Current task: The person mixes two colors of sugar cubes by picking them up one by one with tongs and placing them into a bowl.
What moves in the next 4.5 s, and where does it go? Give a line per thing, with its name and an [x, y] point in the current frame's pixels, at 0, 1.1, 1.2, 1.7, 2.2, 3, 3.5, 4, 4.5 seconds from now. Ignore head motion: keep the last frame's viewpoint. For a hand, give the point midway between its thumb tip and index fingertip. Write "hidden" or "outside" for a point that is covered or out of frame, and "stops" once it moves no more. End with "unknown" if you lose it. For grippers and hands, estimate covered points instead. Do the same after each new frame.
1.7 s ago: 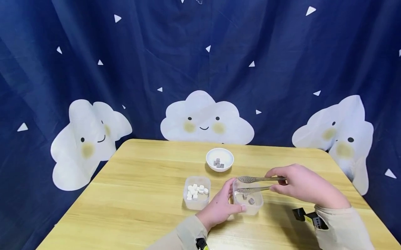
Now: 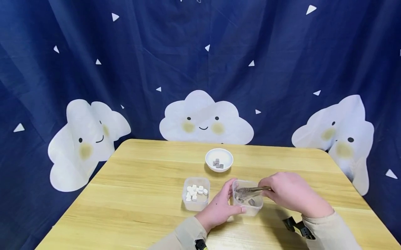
metal tongs: [257, 190] [260, 179] [259, 175] [250, 166] [248, 169] [249, 168] [257, 171] [261, 188] [257, 195]
brown sugar cube: hidden [240, 180] [238, 173] [230, 162] [228, 165] [221, 163] stops
right hand: [261, 194] [266, 181] [266, 177] [255, 171] [252, 174] [254, 173] [263, 174] [267, 188] [260, 196]

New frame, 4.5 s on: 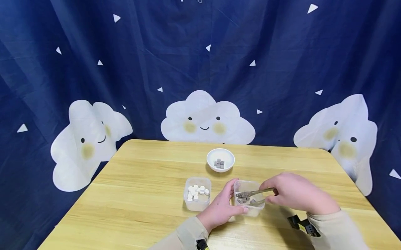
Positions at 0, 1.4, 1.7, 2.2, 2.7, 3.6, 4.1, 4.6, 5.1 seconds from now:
metal tongs: [258, 195] [256, 193] [256, 190] [259, 176] [249, 166] [251, 165] [260, 174] [259, 187] [256, 191]
brown sugar cube: hidden [240, 197] [241, 191] [238, 174] [230, 162] [222, 165] hidden hidden hidden
right hand: [261, 196] [260, 197] [263, 193] [267, 179] [256, 171] [256, 170] [265, 176] [264, 189] [261, 192]

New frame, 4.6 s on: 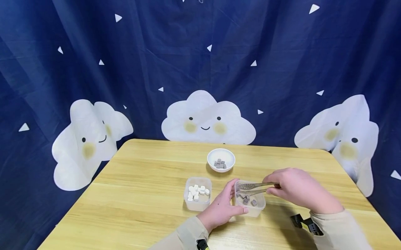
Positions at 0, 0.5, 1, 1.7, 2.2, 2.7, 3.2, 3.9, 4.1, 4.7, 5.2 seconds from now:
metal tongs: [259, 187] [257, 191] [257, 192] [259, 186] [258, 170] [251, 166] [250, 167] [252, 167] [256, 165] [264, 190] [260, 196]
brown sugar cube: hidden hidden [243, 195] [241, 188] [238, 169] [233, 160] [231, 163] [226, 166] stops
right hand: [265, 189] [261, 193] [261, 194] [265, 188] [266, 174] [257, 170] [254, 171] [257, 171] [262, 170] [271, 191] [266, 198]

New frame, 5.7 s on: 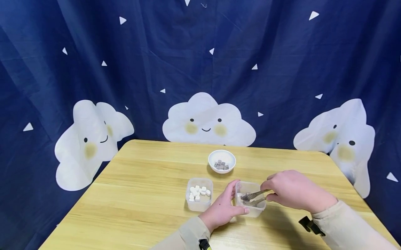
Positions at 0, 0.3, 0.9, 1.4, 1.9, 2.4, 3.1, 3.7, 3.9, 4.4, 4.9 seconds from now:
metal tongs: [259, 196] [258, 196] [260, 177] [249, 162] [244, 160] [246, 160] [259, 171] [261, 190] [258, 191] [256, 193] [255, 194]
brown sugar cube: hidden [244, 199] [241, 178] [232, 162] [230, 159] [226, 164] hidden hidden hidden hidden hidden
right hand: [266, 199] [267, 198] [266, 178] [255, 166] [249, 163] [250, 164] [263, 172] [267, 191] [264, 192] [262, 195] [264, 196]

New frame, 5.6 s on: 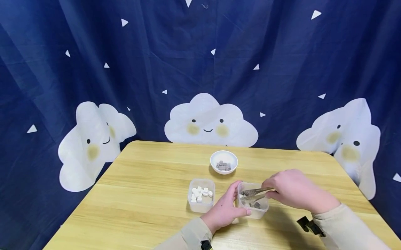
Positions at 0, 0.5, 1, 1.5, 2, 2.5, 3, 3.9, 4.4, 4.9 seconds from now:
metal tongs: [259, 193] [262, 184] [260, 172] [247, 160] [241, 155] [246, 158] [257, 167] [264, 190] [259, 191] [257, 193]
brown sugar cube: [245, 197] [245, 187] [242, 173] [232, 160] [231, 160] [228, 162] stops
right hand: [268, 197] [270, 186] [267, 175] [252, 162] [246, 160] [249, 160] [261, 170] [273, 192] [268, 193] [268, 193]

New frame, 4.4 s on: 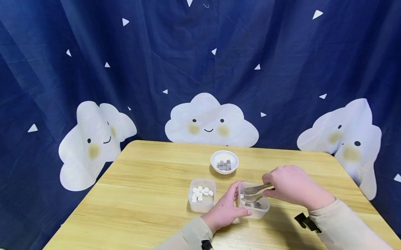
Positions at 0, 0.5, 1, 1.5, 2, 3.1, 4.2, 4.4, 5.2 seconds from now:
metal tongs: [259, 191] [258, 193] [260, 188] [261, 174] [250, 162] [249, 160] [265, 179] [265, 184] [263, 196]
brown sugar cube: [248, 196] [248, 196] [246, 191] [242, 175] [234, 162] [232, 165] stops
right hand: [269, 193] [269, 193] [269, 191] [269, 177] [257, 167] [256, 165] [271, 181] [273, 186] [273, 199]

